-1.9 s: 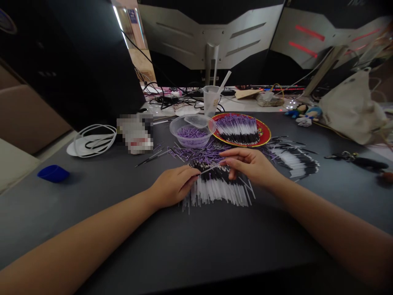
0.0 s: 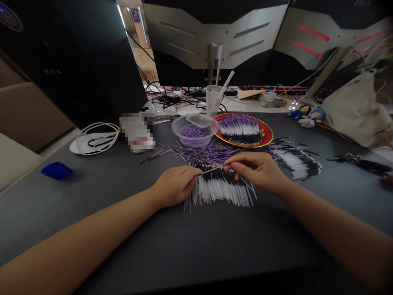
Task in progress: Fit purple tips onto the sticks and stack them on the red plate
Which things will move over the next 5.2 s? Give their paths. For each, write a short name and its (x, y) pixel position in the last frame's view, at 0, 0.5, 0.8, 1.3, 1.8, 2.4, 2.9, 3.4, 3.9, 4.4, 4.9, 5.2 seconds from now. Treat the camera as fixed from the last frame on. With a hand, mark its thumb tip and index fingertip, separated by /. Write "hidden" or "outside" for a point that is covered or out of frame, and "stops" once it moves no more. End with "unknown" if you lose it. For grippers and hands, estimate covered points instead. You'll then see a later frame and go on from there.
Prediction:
translucent stick with black end: (208, 171) (208, 171) (207, 171) (207, 172) (207, 175) (208, 182) (208, 188) (200, 169) (199, 170) (201, 154) (214, 166) (214, 167)
small purple tip: (223, 166) (224, 165) (223, 166) (223, 166) (221, 172) (214, 181) (215, 187) (209, 170) (209, 173) (205, 140) (228, 157) (228, 158)
left hand: (196, 178)/(201, 175) (196, 178)/(201, 175) (196, 178)/(201, 175) (196, 178)/(201, 175) (196, 181)/(201, 177) (202, 187)/(202, 184) (202, 191)/(204, 189) (195, 173)/(199, 168) (194, 171)/(198, 168) (194, 173)/(200, 167) (198, 180)/(207, 170) (198, 181)/(207, 171)
right hand: (232, 165)/(225, 165) (232, 166)/(225, 165) (232, 167)/(224, 165) (232, 167)/(224, 166) (229, 172)/(222, 171) (220, 185)/(214, 181) (219, 189)/(220, 193) (228, 180)/(221, 177) (228, 183)/(224, 184) (227, 169)/(220, 164) (234, 156)/(233, 153) (234, 155)/(231, 153)

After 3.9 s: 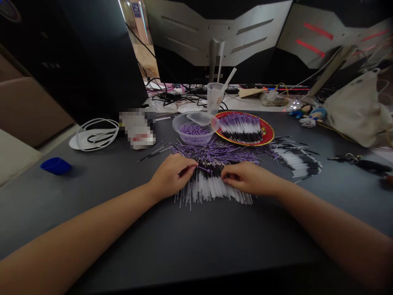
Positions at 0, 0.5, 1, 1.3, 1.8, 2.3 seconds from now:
translucent stick with black end: (200, 167) (201, 151) (214, 164) (214, 165) (211, 170) (211, 164)
small purple tip: (209, 170) (206, 137) (229, 155) (229, 155) (222, 165) (228, 164)
left hand: (194, 168)/(198, 166) (194, 171)/(201, 164) (198, 178)/(208, 168) (198, 178)/(208, 168) (200, 180)/(210, 167) (192, 164)/(195, 162)
right hand: (228, 181)/(224, 182) (227, 167)/(220, 162) (234, 153)/(233, 151) (235, 153)/(232, 151) (227, 175)/(219, 149) (233, 166)/(231, 165)

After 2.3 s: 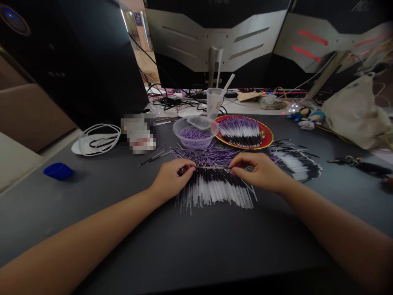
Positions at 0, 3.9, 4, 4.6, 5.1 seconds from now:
left hand: (193, 168)/(196, 165) (189, 166)/(181, 175) (190, 169)/(181, 177) (190, 176)/(185, 183) (194, 172)/(186, 181)
right hand: (233, 169)/(232, 169) (219, 154)/(212, 149) (214, 163)/(205, 158) (203, 180)/(193, 176) (211, 168)/(205, 167)

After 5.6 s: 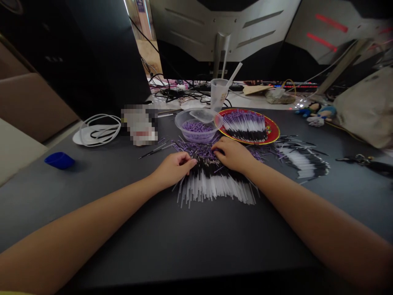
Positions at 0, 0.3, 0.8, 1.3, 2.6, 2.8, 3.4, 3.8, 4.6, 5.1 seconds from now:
translucent stick with black end: hidden (189, 158) (192, 160) (193, 157) (197, 161) (197, 162) (198, 163) (199, 163) (200, 168) (182, 157)
left hand: (197, 161)/(191, 168) (195, 160)/(197, 155) (192, 164)/(200, 156) (193, 158)/(196, 155) (196, 166)/(198, 167) (196, 167)/(198, 168) (195, 168)/(197, 171) (196, 169)/(200, 166) (192, 169)/(197, 168) (189, 154)/(193, 152)
right hand: (216, 152)/(212, 152) (217, 154)/(215, 155) (222, 148)/(219, 149) (223, 148)/(221, 149) (218, 144)/(220, 146) (219, 144)/(221, 146) (219, 144)/(220, 146) (216, 149)/(216, 150) (206, 168)/(206, 174) (194, 180)/(194, 172)

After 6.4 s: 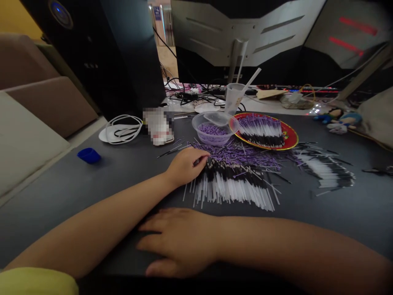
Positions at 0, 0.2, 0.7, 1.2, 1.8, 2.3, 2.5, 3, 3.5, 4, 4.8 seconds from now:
translucent stick with black end: (200, 160) (202, 161) (196, 155) (199, 158) (202, 158) (202, 158) (207, 151) (212, 162) (218, 164) (218, 164) (227, 163)
left hand: (207, 159)/(211, 157) (208, 159)/(213, 156) (204, 155)/(206, 155) (207, 158)/(209, 158) (207, 160)/(210, 160) (206, 160)/(209, 161) (207, 162)/(211, 163) (209, 169)/(220, 155) (210, 172)/(223, 161) (210, 173)/(223, 162) (212, 173)/(225, 165)
right hand: (146, 273)/(141, 247) (184, 209)/(181, 204) (217, 179)/(214, 176) (218, 177)/(215, 173) (215, 176)/(213, 173) (211, 177)/(208, 172) (217, 169)/(214, 167) (242, 150)/(242, 149) (249, 144)/(246, 143) (248, 145)/(244, 143) (238, 157)/(236, 156)

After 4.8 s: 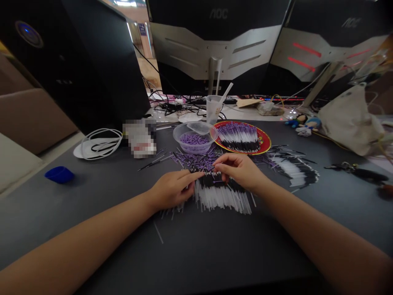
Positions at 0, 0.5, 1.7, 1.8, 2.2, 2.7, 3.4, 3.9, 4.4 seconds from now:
translucent stick with black end: (206, 173) (202, 165) (250, 135) (249, 137) hidden hidden hidden hidden hidden
translucent stick with black end: (158, 233) (158, 233) (158, 233) (158, 233) (158, 233) (160, 238) (148, 202) hidden hidden
left hand: (192, 184)/(204, 174) (185, 167)/(188, 165) (187, 177)/(193, 175) (188, 179)/(193, 178) (188, 179)/(193, 178) (158, 240)/(179, 242) (157, 241)/(173, 230) (156, 239)/(169, 236) (166, 236)/(174, 235)
right hand: (215, 167)/(214, 166) (221, 164)/(222, 164) (247, 127)/(246, 132) (246, 128)/(247, 131) (245, 135)/(244, 138) (232, 166)/(233, 169) (224, 174)/(223, 176) (228, 176)/(224, 177) (223, 175)/(223, 176)

